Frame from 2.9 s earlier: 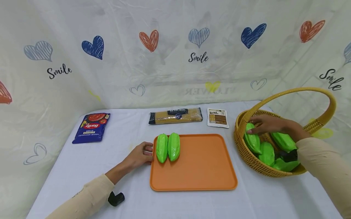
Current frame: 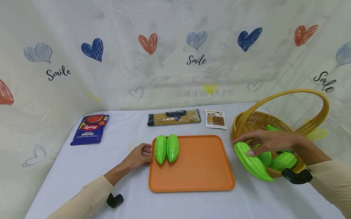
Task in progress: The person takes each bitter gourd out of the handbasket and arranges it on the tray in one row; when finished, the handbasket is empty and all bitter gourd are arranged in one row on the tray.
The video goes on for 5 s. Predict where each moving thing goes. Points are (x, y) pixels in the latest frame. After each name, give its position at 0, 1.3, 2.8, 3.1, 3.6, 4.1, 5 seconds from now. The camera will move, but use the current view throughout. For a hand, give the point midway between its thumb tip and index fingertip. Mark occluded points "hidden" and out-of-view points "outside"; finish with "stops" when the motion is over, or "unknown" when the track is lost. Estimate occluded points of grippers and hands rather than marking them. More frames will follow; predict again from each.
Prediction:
green bitter gourd: (252, 162) (219, 158) (200, 154) (196, 152) (190, 150) (186, 149) (183, 148)
right hand: (246, 148) (217, 146) (199, 141) (196, 140) (191, 137) (188, 137) (184, 136)

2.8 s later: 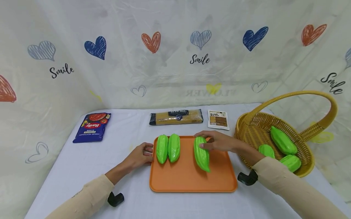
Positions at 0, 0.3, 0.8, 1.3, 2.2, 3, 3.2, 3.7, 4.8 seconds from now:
green bitter gourd: (202, 155) (198, 152) (192, 151) (188, 149) (185, 148) stops
right hand: (201, 142) (198, 141) (193, 138) (190, 137) (186, 136) (193, 132) (195, 132) (203, 133) (236, 146)

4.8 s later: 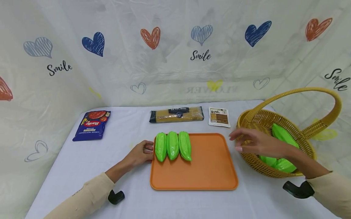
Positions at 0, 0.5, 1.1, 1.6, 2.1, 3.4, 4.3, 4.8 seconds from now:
green bitter gourd: (268, 159) (268, 159) (268, 159) (268, 159) (268, 159) (265, 153) (266, 146) (267, 144)
right hand: (238, 144) (255, 143) (266, 131) (266, 132) (262, 134) (260, 142) (264, 134) (267, 131)

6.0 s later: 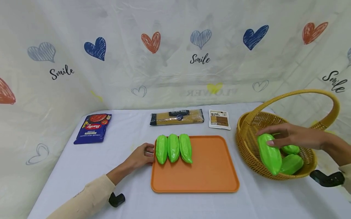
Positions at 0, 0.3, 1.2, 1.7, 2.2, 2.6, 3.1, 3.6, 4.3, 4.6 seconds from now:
green bitter gourd: (270, 154) (266, 157) (253, 162) (240, 160) (227, 161) (219, 164) (213, 161) (208, 154) (203, 150) (200, 150)
right hand: (268, 139) (265, 142) (254, 148) (241, 147) (227, 148) (218, 151) (213, 147) (208, 143) (203, 138) (200, 138)

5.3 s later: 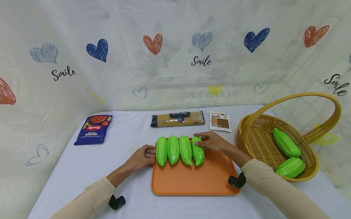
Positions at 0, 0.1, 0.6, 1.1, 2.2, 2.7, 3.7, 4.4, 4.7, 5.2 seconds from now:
right hand: (199, 140) (199, 139) (201, 139) (209, 140) (252, 149) (269, 134) (270, 127) (273, 127) (272, 128) (274, 133)

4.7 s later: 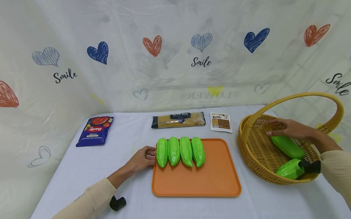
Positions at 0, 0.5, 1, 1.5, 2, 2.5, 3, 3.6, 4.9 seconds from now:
green bitter gourd: (288, 146) (287, 145) (286, 146) (281, 142) (279, 140) (281, 144) (285, 147) (285, 151) (243, 155)
right hand: (273, 128) (276, 134) (277, 138) (276, 134) (275, 130) (277, 136) (278, 137) (280, 141) (249, 150)

